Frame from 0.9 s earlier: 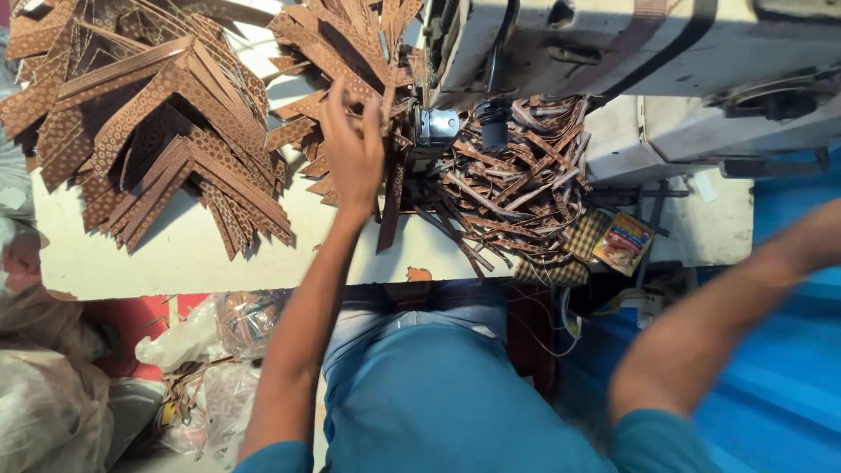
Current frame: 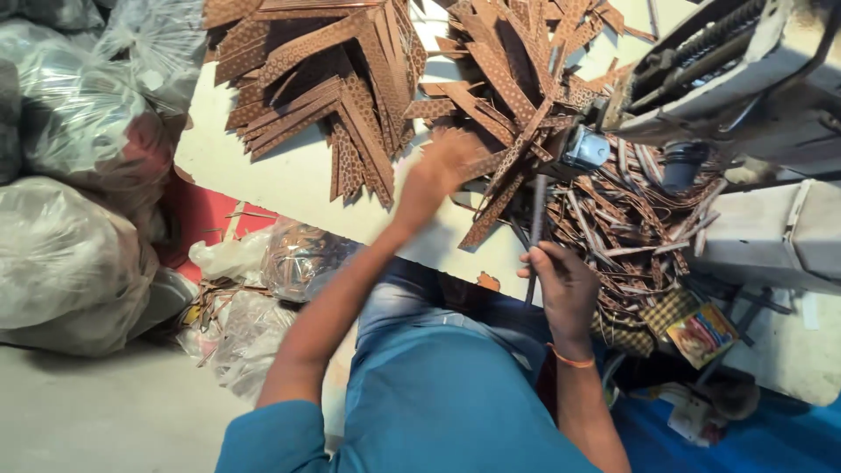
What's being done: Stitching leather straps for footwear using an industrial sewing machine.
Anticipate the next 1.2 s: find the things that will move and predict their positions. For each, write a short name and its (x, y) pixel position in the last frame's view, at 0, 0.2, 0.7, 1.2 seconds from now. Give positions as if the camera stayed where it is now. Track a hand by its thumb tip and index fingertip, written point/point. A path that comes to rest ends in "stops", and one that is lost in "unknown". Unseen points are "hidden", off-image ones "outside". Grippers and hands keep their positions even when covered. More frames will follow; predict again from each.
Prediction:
brown patterned leather strap: (319, 7) (308, 13) (389, 125) (498, 233)
thin dark leather strip: (536, 230) (524, 235) (516, 237) (536, 247)
left hand: (459, 167)/(468, 148) (343, 41)/(322, 13) (382, 131)/(386, 119) (438, 201)/(441, 188)
right hand: (537, 253)/(535, 243) (527, 262)/(527, 243) (518, 258)/(517, 247) (545, 259)/(539, 246)

